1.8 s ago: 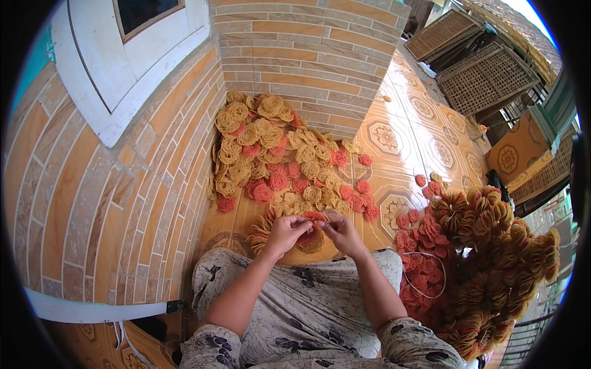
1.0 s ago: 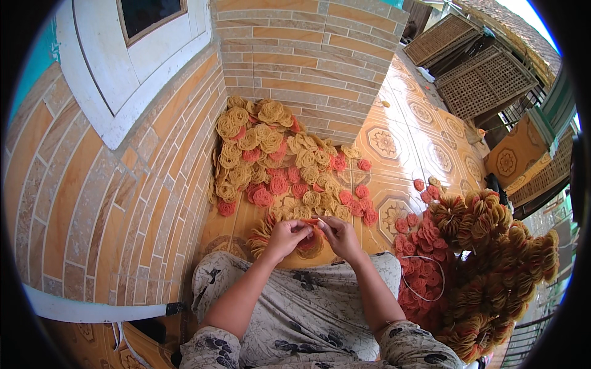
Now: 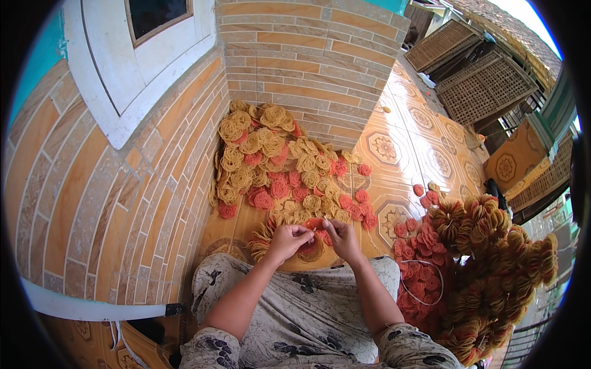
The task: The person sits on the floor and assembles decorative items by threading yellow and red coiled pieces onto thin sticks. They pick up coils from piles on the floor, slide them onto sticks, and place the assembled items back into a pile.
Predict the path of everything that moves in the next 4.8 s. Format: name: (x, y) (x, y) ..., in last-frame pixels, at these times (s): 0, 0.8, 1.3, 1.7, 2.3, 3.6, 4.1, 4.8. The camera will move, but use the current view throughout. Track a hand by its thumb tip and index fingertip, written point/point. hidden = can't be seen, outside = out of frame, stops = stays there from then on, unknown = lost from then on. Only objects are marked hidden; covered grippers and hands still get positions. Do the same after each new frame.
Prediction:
string of threaded yellow and red coils: (288, 241) (289, 241) (290, 239) (291, 238) (291, 238) (291, 236) (292, 240) (304, 231)
left hand: (312, 232)/(312, 235) (311, 234)/(311, 235) (313, 241)/(310, 238) (312, 241)/(310, 239) (311, 241)/(309, 240) (315, 239)/(312, 237) (314, 236)/(311, 233) (221, 202)/(220, 204)
right hand: (324, 223)/(321, 223) (325, 228)/(318, 220) (326, 234)/(323, 218) (324, 241)/(325, 219) (320, 240)/(322, 218) (344, 220)/(349, 212) (316, 232)/(318, 230) (377, 211)/(376, 214)

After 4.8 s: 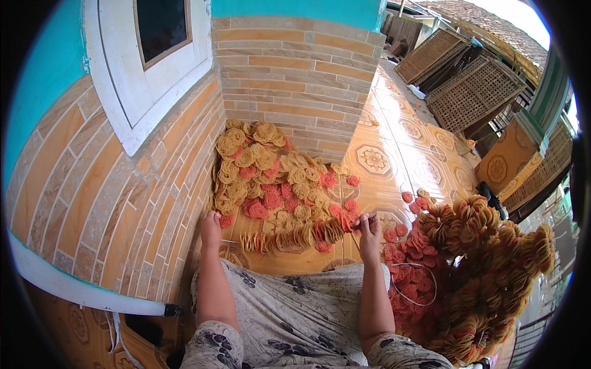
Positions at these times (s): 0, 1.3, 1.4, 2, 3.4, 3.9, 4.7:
string of threaded yellow and red coils: (295, 237) (289, 242) (290, 242) (286, 242) (281, 247) (292, 252) (298, 252)
left hand: (219, 213)/(218, 214) (231, 227)/(220, 236) (235, 228)/(219, 236) (224, 233)/(228, 231) (227, 222)/(229, 219) (290, 237)/(290, 233) (294, 228)/(288, 224)
right hand: (364, 216)/(363, 219) (343, 235)/(346, 231) (343, 235)/(345, 230) (339, 237)/(337, 235) (335, 228)/(336, 226) (300, 233)/(299, 234) (302, 239)/(300, 241)

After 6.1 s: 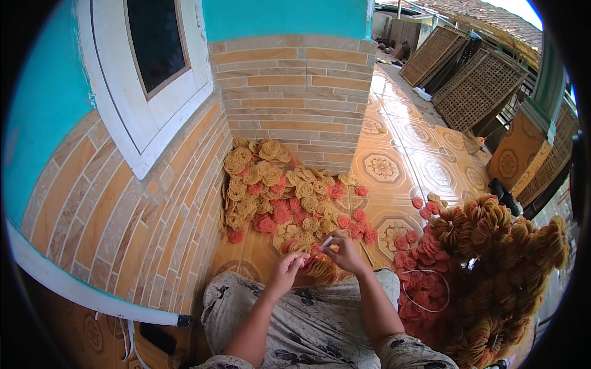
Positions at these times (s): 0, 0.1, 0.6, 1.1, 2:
string of threaded yellow and red coils: (314, 266) (311, 270) (310, 273) (299, 270) (304, 267)
left hand: (300, 257)/(305, 263) (299, 254)/(301, 260) (300, 262)/(295, 259) (291, 262)/(288, 262) (284, 277)/(275, 281)
right hand: (320, 250)/(323, 250) (308, 265)/(310, 264) (303, 259)/(302, 254) (300, 266)/(301, 261) (319, 249)/(325, 253)

